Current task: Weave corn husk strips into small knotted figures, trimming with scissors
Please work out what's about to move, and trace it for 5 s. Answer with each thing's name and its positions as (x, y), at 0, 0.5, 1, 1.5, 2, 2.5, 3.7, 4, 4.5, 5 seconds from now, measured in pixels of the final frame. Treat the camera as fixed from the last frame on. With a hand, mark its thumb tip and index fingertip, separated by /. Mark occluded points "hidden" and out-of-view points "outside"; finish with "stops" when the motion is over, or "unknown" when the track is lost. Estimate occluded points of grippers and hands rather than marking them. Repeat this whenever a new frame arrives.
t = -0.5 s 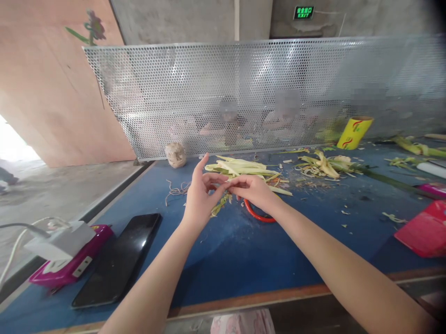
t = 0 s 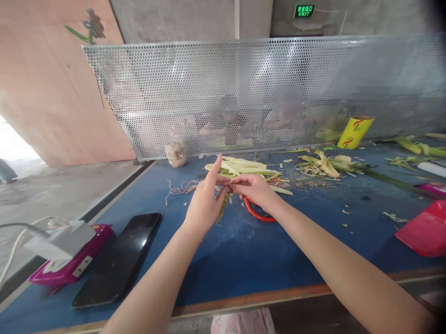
small knotted green corn husk figure: (224, 203) (233, 206) (230, 207) (226, 207) (229, 203) (236, 200) (239, 202) (232, 199) (239, 205) (240, 207)
left hand: (224, 189)/(221, 157) (230, 191)/(227, 158) (231, 192)/(237, 167) (227, 191)/(238, 170) (227, 188)/(221, 156) (228, 184)/(195, 156) (230, 188)/(211, 168) (230, 192)/(216, 171) (229, 194)/(215, 170) (226, 197)/(224, 171)
right hand: (230, 187)/(227, 188) (230, 186)/(231, 184) (233, 184)/(233, 183) (231, 186)/(230, 181) (234, 186)/(226, 181) (232, 183)/(227, 184) (235, 186)/(234, 192) (235, 191)/(234, 194) (231, 192)/(227, 194) (235, 191)/(233, 194)

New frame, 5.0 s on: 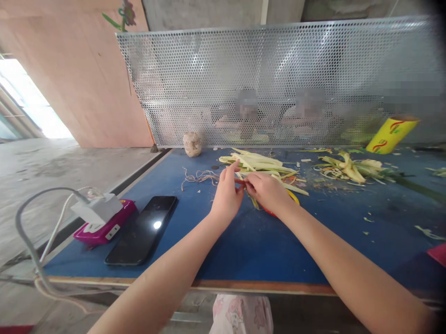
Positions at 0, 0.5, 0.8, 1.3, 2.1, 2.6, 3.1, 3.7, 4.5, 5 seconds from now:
small knotted green corn husk figure: (252, 199) (253, 196) (251, 195) (252, 193) (244, 195) (241, 195) (245, 194) (247, 196) stops
left hand: (239, 188)/(241, 162) (243, 184)/(239, 161) (242, 182)/(235, 159) (243, 180)/(233, 159) (240, 178)/(233, 158) (240, 178)/(236, 158) (242, 179)/(237, 158) (242, 181)/(241, 158) (240, 177)/(233, 158) (243, 180)/(234, 159)
right hand: (248, 183)/(246, 186) (249, 182)/(245, 184) (248, 181)/(243, 182) (248, 179)/(241, 177) (248, 178)/(244, 179) (247, 178)/(244, 180) (249, 179)/(246, 179) (250, 181)/(246, 183) (250, 177)/(248, 177) (247, 179)/(247, 178)

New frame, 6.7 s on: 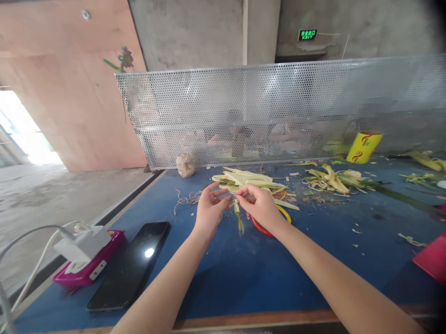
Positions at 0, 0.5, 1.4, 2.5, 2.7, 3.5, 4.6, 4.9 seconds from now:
small knotted green corn husk figure: (238, 214) (228, 215) (232, 218) (234, 213) (232, 215) (236, 204) (234, 212) (235, 208)
left hand: (231, 197)/(220, 184) (231, 194)/(217, 175) (233, 194)/(220, 174) (236, 198)/(223, 176) (235, 199)/(227, 175) (235, 199)/(233, 172) (237, 197)/(215, 170) (232, 198)/(214, 170)

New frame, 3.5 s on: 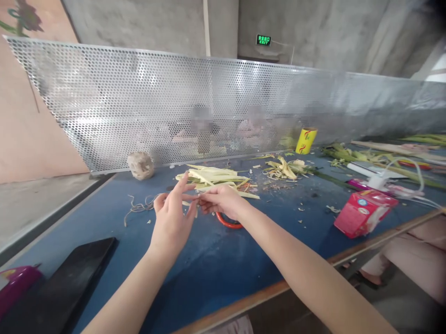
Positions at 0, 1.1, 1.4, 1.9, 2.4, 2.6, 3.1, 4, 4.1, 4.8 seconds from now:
small knotted green corn husk figure: (196, 205) (193, 215) (193, 210) (197, 214) (192, 211) (191, 215) (194, 215) (195, 217) (195, 215) (193, 223)
left hand: (194, 201)/(188, 172) (195, 198)/(167, 171) (189, 200)/(163, 171) (185, 193)/(161, 173) (194, 197)/(169, 172) (195, 197)/(171, 172) (196, 200)/(175, 175) (198, 204)/(187, 176) (198, 203)/(185, 175) (195, 204)/(177, 174)

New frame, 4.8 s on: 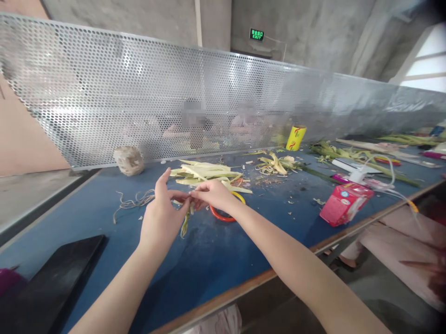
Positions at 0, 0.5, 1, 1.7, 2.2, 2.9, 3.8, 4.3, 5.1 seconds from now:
small knotted green corn husk figure: (187, 218) (186, 203) (191, 202) (189, 209) (189, 208) hidden (200, 203) (195, 220) (208, 218)
left hand: (189, 199)/(170, 170) (192, 200)/(172, 164) (191, 199)/(167, 167) (191, 197)/(167, 169) (189, 195)/(169, 165) (191, 198)/(191, 169) (198, 204)/(180, 176) (196, 198)/(181, 180) (201, 201)/(174, 174)
right hand: (187, 196)/(192, 200) (190, 191)/(191, 193) (191, 194)/(193, 195) (191, 195)/(190, 198) (191, 193)/(191, 199) (191, 194)/(192, 198) (201, 200)/(202, 202) (205, 199)/(211, 206) (207, 200)/(203, 200)

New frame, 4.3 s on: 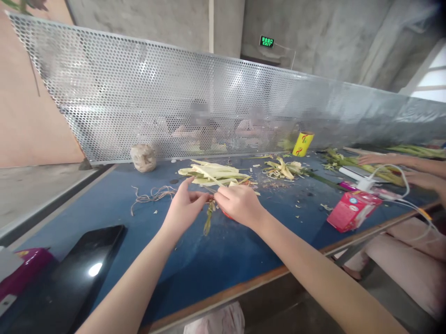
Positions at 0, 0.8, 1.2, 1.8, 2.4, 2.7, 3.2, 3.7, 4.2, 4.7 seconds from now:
small knotted green corn husk figure: (209, 215) (221, 213) (221, 210) (220, 207) (211, 212) (210, 212) (202, 206) stops
scissors with red and yellow handles: (229, 214) (229, 214) (229, 214) (229, 214) (229, 214) (229, 214) (231, 204) (235, 196) (239, 191) (286, 154)
left hand: (212, 194)/(196, 177) (216, 197)/(190, 171) (218, 197)/(190, 172) (208, 200)/(209, 168) (205, 200)/(200, 164) (203, 200)/(197, 164) (191, 198)/(188, 163) stops
right hand: (219, 195)/(223, 203) (222, 197)/(217, 197) (220, 197)/(215, 200) (217, 199)/(217, 202) (216, 202)/(219, 207) (216, 202)/(218, 207) (238, 207)/(237, 199) (246, 192)/(241, 190) (249, 195)/(248, 192) (276, 153)/(275, 157)

